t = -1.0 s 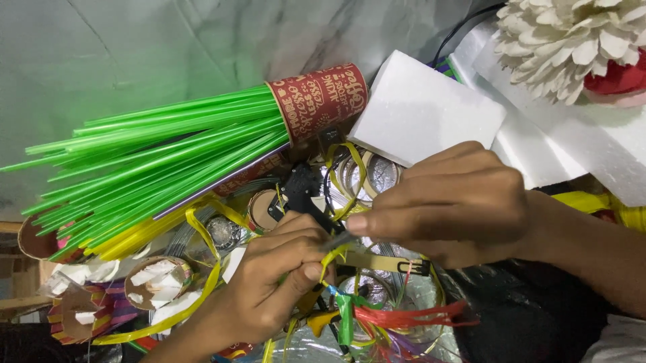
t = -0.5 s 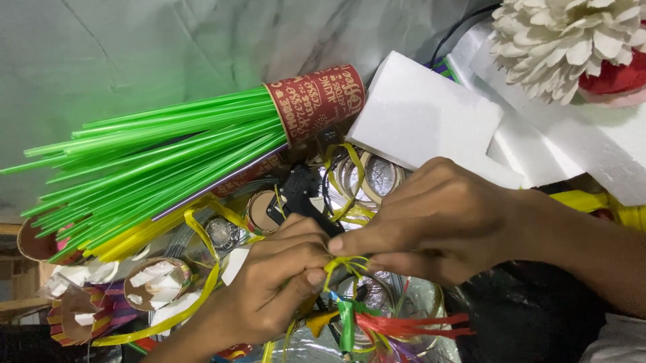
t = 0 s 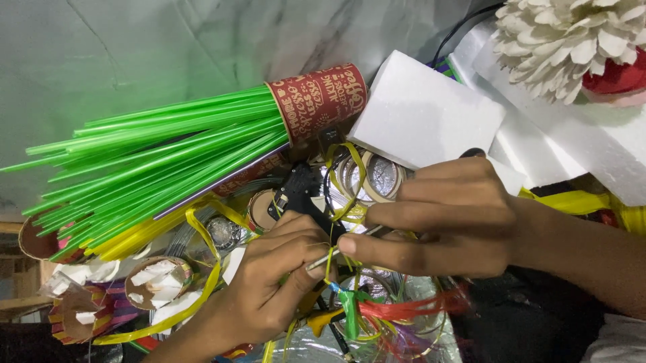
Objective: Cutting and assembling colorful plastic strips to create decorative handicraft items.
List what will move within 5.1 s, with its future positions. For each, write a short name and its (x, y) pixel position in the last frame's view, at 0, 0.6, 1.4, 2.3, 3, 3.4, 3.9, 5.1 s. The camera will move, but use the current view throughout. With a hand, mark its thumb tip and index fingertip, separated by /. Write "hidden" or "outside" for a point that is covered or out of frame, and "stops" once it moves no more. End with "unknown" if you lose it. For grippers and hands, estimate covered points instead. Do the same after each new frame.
multicolored frayed plastic strip ornament: (350, 300) (347, 305) (360, 259) (360, 223) (360, 251) (357, 241) (365, 267) (362, 277)
scissors with black and orange handles: (368, 236) (380, 241) (380, 239) (341, 259) (347, 250) (343, 251) (340, 259) (368, 237)
left hand: (319, 262)/(333, 277) (315, 266)/(328, 272) (327, 256)/(332, 250) (333, 268)/(331, 248) (337, 262)/(340, 244) (345, 264)/(346, 244) (328, 253)/(337, 249) (326, 256)/(332, 263)
right hand: (372, 234)/(343, 242) (374, 253)/(338, 215) (398, 242)/(381, 210) (376, 247)/(347, 247) (375, 231)/(340, 230) (376, 242)/(348, 240) (378, 238)/(344, 242) (373, 244)/(345, 242)

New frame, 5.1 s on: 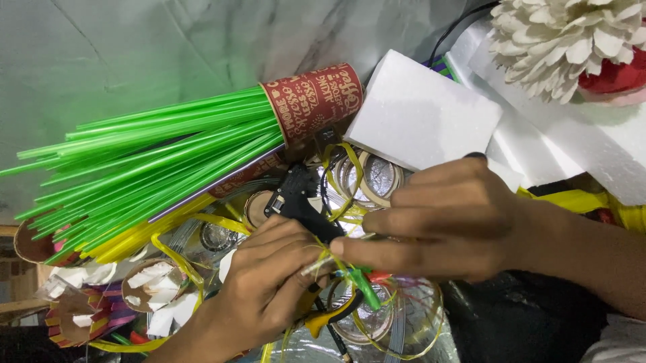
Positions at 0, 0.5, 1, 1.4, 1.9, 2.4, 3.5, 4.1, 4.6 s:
multicolored frayed plastic strip ornament: (358, 279) (359, 282) (356, 296) (350, 290) (352, 284) (354, 285) (348, 295) (356, 288) (354, 278)
scissors with black and orange handles: (363, 240) (364, 239) (363, 240) (365, 228) (369, 223) (348, 237) (364, 240) (362, 242) (363, 234)
left hand: (322, 258)/(328, 266) (313, 256)/(327, 270) (318, 261)/(326, 285) (312, 260)/(334, 270) (315, 255)/(330, 269) (319, 257)/(329, 274) (312, 258)/(322, 267) (319, 260)/(325, 269) (317, 260)/(321, 262)
right hand: (368, 247)/(340, 246) (368, 243)/(339, 247) (379, 250)/(338, 249) (371, 252)/(333, 243) (378, 235)/(331, 236) (380, 235)/(332, 234) (378, 244)/(335, 249) (364, 245)/(334, 256) (374, 241)/(331, 244)

